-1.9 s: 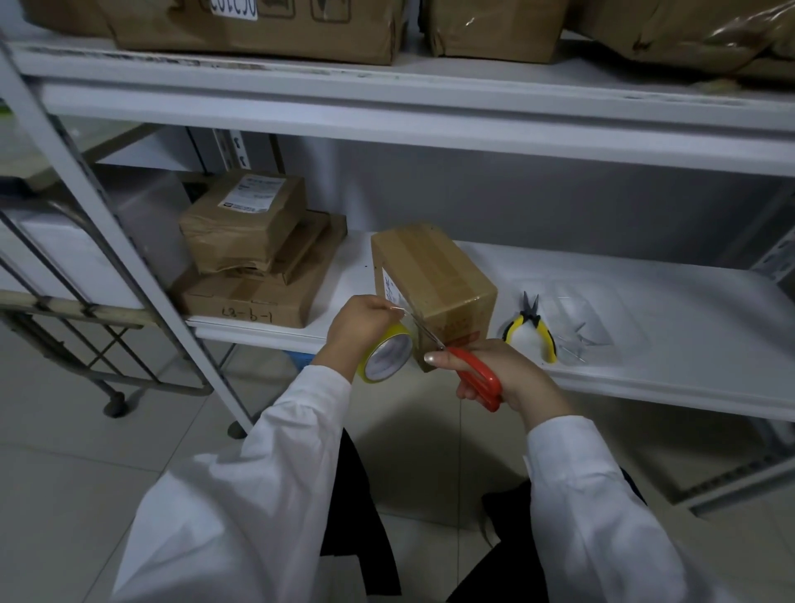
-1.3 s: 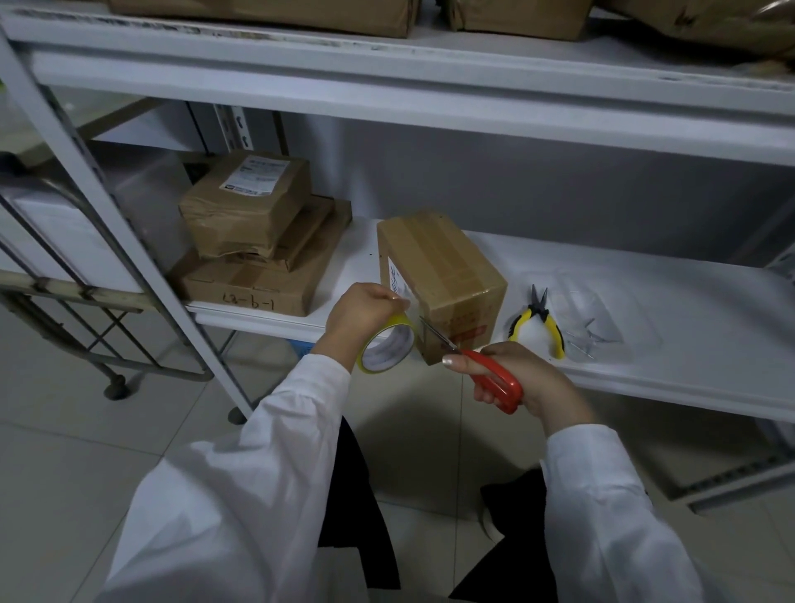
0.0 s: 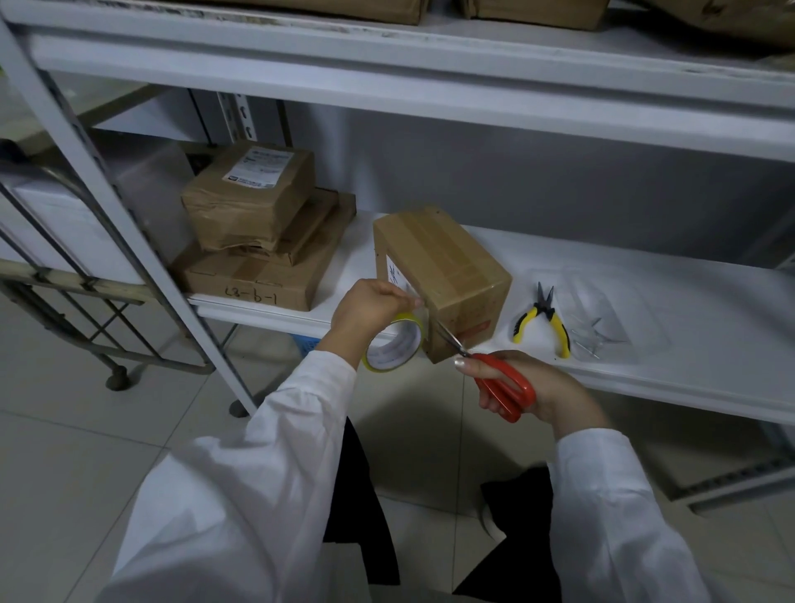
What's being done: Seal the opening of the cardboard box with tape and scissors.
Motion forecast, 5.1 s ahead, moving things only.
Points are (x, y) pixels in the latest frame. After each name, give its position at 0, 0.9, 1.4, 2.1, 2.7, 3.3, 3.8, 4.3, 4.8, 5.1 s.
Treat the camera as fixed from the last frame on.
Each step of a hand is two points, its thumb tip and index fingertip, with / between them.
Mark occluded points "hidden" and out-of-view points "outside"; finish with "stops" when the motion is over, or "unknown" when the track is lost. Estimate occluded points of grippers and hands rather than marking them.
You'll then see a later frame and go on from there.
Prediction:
cardboard box with red print: (441, 274) (441, 274) (429, 268) (429, 279) (429, 286) (434, 278) (424, 274) (419, 262) (430, 278) (436, 252)
yellow tape roll: (393, 342) (396, 343) (397, 344) (369, 343) (346, 334) (379, 343) (380, 344) (411, 336) (432, 367) (444, 352)
red-handled scissors: (482, 369) (477, 361) (438, 274) (452, 277) (470, 277) (475, 275) (458, 271) (505, 260) (507, 275) (532, 262)
left hand: (425, 301)/(413, 308) (418, 305)/(417, 306) (417, 302)/(423, 307) (386, 302)/(388, 309) (349, 289)/(349, 293) (402, 309)/(401, 311) (391, 307)/(392, 306) (424, 293)/(426, 295) (441, 326)/(446, 322) (454, 309)/(455, 308)
right hand: (450, 357)/(464, 376) (442, 356)/(459, 367) (432, 279)/(451, 268) (440, 286)/(464, 264) (464, 289)/(481, 264) (473, 289)/(487, 262) (450, 283)/(469, 261) (470, 262)/(494, 263) (483, 293)/(507, 266) (501, 266)/(529, 253)

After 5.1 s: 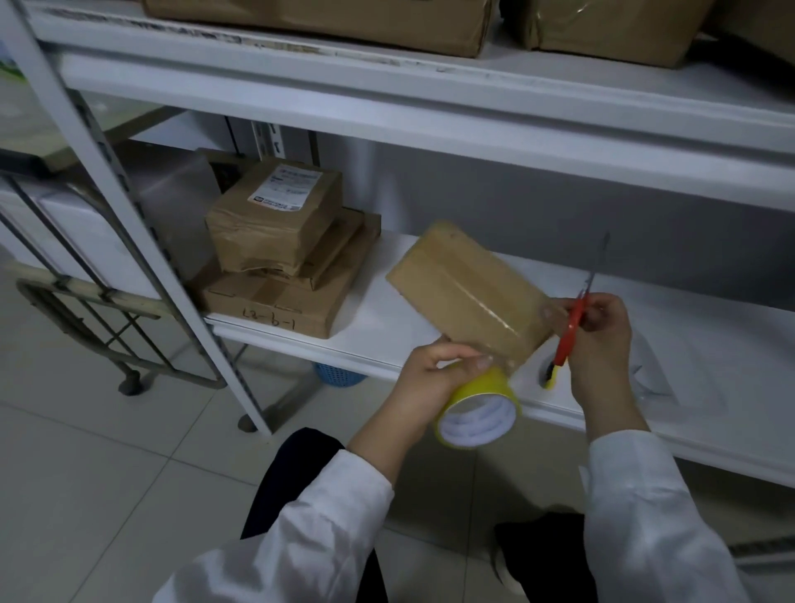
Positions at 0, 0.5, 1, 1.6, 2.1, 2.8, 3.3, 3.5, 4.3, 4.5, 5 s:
cardboard box with red print: (470, 293) (472, 314) (481, 319) (485, 277) (469, 285) stops
yellow tape roll: (477, 410) (454, 386) (407, 334) (478, 352) (527, 342) (475, 366) (479, 382) (460, 383) (474, 358) stops
red-handled scissors: (578, 312) (572, 304) (568, 305) (536, 341) (559, 269) (558, 293) (542, 321) (532, 321) (505, 247) stops
left hand: (489, 362)/(491, 363) (463, 343)/(469, 342) (428, 299)/(430, 297) (501, 333)/(502, 338) (550, 337)/(554, 344) (465, 317)/(477, 316) (501, 359)/(500, 333) (495, 349)/(482, 327) (491, 299)/(478, 299) stops
right hand: (541, 312)/(576, 303) (571, 296)/(583, 301) (532, 305)/(579, 302) (520, 349)/(518, 348) (522, 264)/(545, 267) (505, 307)/(567, 268) (490, 338)/(511, 294) (480, 341)/(502, 294) (501, 258)/(491, 230) (498, 260)/(494, 233) (499, 256)/(511, 229)

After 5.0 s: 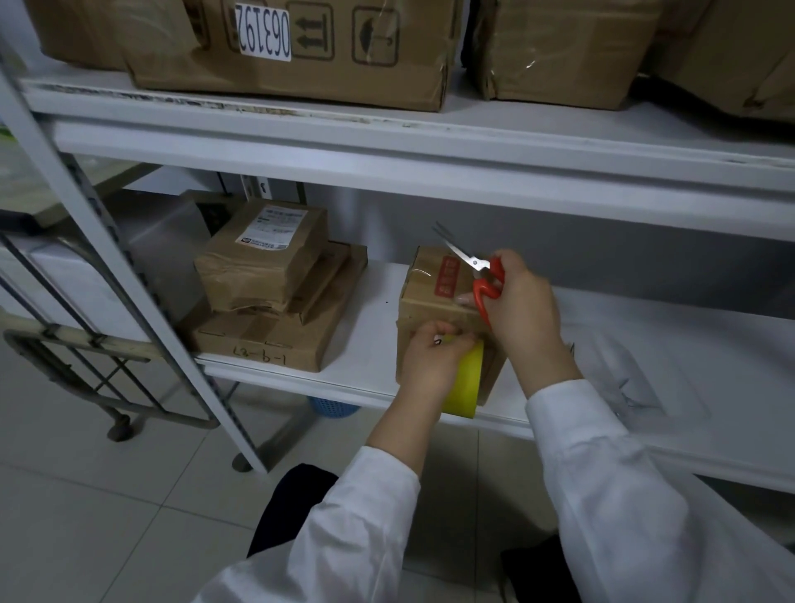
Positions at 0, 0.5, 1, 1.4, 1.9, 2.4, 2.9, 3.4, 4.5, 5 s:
cardboard box with red print: (447, 308) (447, 308) (447, 308) (447, 308) (447, 308) (447, 308) (447, 308) (447, 308) (462, 317) (467, 324)
yellow tape roll: (463, 378) (460, 379) (471, 384) (468, 386) (458, 394) (464, 396) (456, 396) (454, 394) (443, 389) (410, 399)
red-handled scissors: (481, 272) (487, 282) (484, 298) (479, 298) (480, 298) (531, 295) (557, 400) (538, 385) (509, 314) (478, 304)
left hand: (473, 330)/(461, 331) (468, 321)/(457, 317) (463, 327)/(459, 340) (467, 338)/(466, 342) (458, 341)/(464, 345) (462, 346)/(462, 350) (449, 341)/(453, 344) (463, 343)/(461, 348) (444, 333)/(448, 339) (413, 349)/(416, 358)
right hand: (479, 284)/(488, 258) (467, 297)/(489, 268) (455, 328)/(478, 277) (474, 304)/(482, 276) (460, 309)/(483, 278) (480, 311)/(531, 266) (515, 422)/(543, 385) (498, 390)/(525, 398) (469, 342)/(496, 287) (470, 321)/(476, 290)

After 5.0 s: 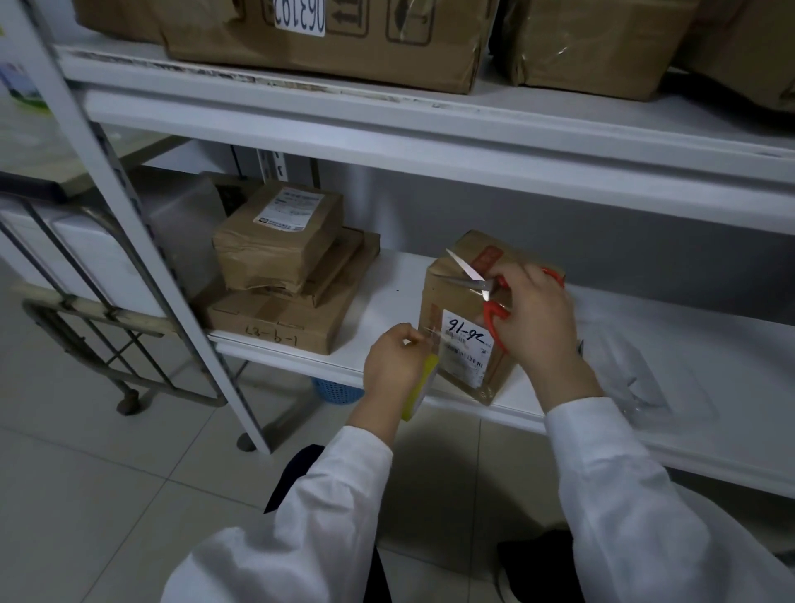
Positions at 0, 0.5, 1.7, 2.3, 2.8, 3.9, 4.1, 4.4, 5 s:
cardboard box with red print: (478, 313) (488, 312) (417, 320) stops
yellow tape roll: (420, 383) (439, 363) (449, 393) (471, 397) (467, 406) (470, 390) (472, 386) (459, 421) (459, 413)
red-handled scissors: (492, 292) (507, 292) (510, 334) (507, 331) (491, 333) (489, 303) (490, 300) (490, 303) (489, 314)
left hand: (424, 334)/(428, 343) (464, 328)/(461, 332) (460, 352)/(461, 357) (486, 359)/(481, 354) (493, 354)/(478, 358) (490, 341)/(472, 338) (508, 359)/(481, 342) (491, 371)/(467, 367) (457, 363)/(470, 370)
right hand: (483, 310)/(491, 279) (480, 305)/(506, 272) (480, 337)/(502, 309) (481, 346)/(485, 309) (474, 340)/(479, 310) (464, 319)/(488, 290) (460, 315)/(488, 285) (462, 318)/(489, 290) (464, 331)/(486, 296)

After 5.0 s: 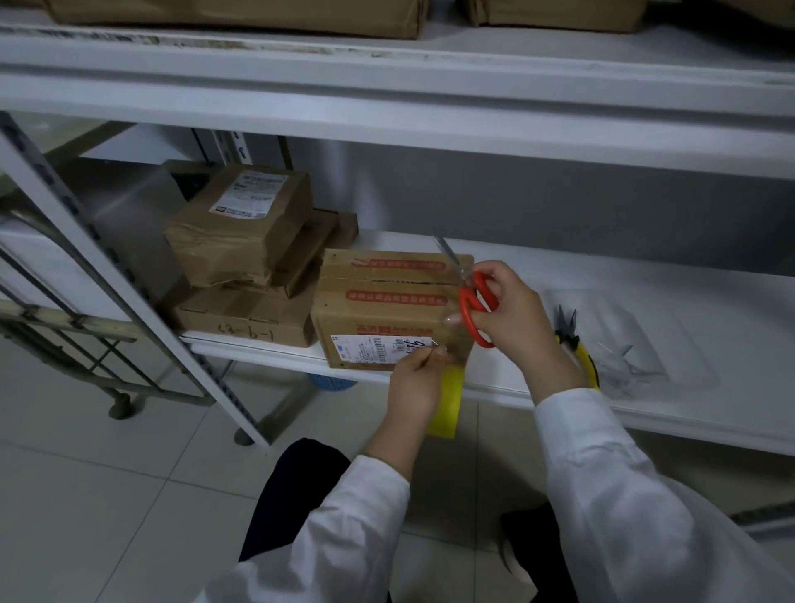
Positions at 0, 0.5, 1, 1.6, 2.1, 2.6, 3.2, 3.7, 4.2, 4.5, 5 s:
cardboard box with red print: (391, 307) (407, 293) (409, 296) (409, 296) (409, 296) (409, 296) (408, 303) (411, 302) (439, 311) stops
yellow tape roll: (445, 400) (434, 393) (438, 401) (433, 403) (432, 402) (432, 402) (411, 418) (380, 387) (390, 381) (383, 383) (380, 377)
red-handled scissors: (470, 293) (472, 295) (501, 309) (519, 396) (510, 391) (497, 308) (459, 300) (460, 292) (503, 299) (468, 284) (400, 302)
left hand: (440, 348)/(454, 355) (436, 337)/(446, 356) (433, 338)/(435, 343) (436, 338)/(431, 345) (434, 338)/(428, 346) (432, 338)/(429, 345) (414, 358)/(414, 361) (372, 324)/(375, 336) (390, 324)/(388, 339) (379, 325)/(377, 344) (404, 352)/(388, 332)
right hand: (443, 314)/(465, 274) (459, 311)/(470, 273) (461, 323)/(509, 282) (477, 407)/(521, 397) (471, 402)/(499, 387) (458, 324)/(508, 291) (452, 316)/(469, 296) (442, 304)/(471, 288) (482, 311)/(509, 295) (431, 298)/(471, 266) (383, 322)/(383, 286)

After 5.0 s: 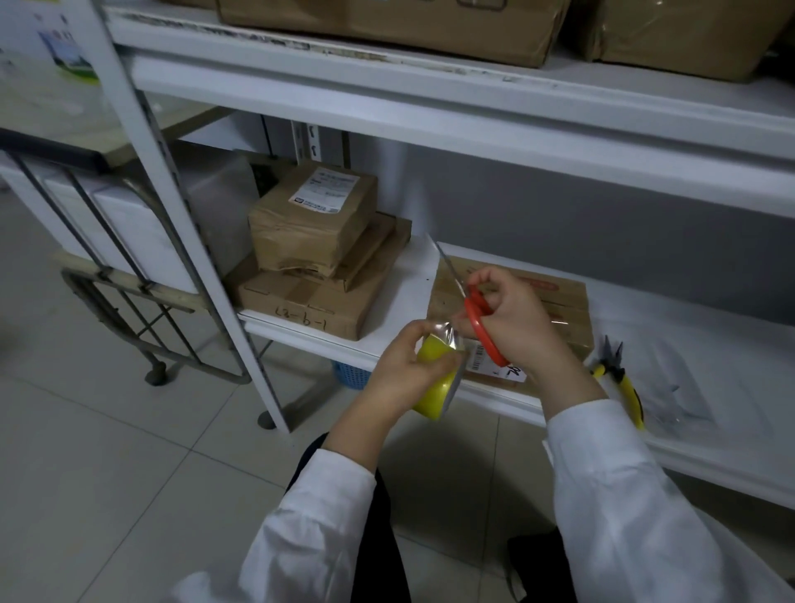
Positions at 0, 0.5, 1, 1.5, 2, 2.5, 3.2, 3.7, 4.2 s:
red-handled scissors: (472, 307) (471, 282) (456, 279) (452, 274) (460, 280) (453, 296) (451, 293) (515, 327) (531, 381)
left hand: (467, 356)/(451, 336) (448, 320)/(445, 329) (431, 318)/(441, 331) (445, 321)/(448, 335) (456, 328)/(444, 339) (463, 334)/(440, 330) (447, 344)/(442, 337) (440, 333)/(438, 348) (440, 336)/(433, 342)
right hand: (452, 324)/(459, 290) (455, 295)/(462, 267) (448, 291)/(453, 267) (448, 281)/(458, 260) (445, 298)/(458, 265) (449, 308)/(457, 277) (448, 299)/(457, 275) (476, 344)/(496, 314) (492, 395)/(515, 385)

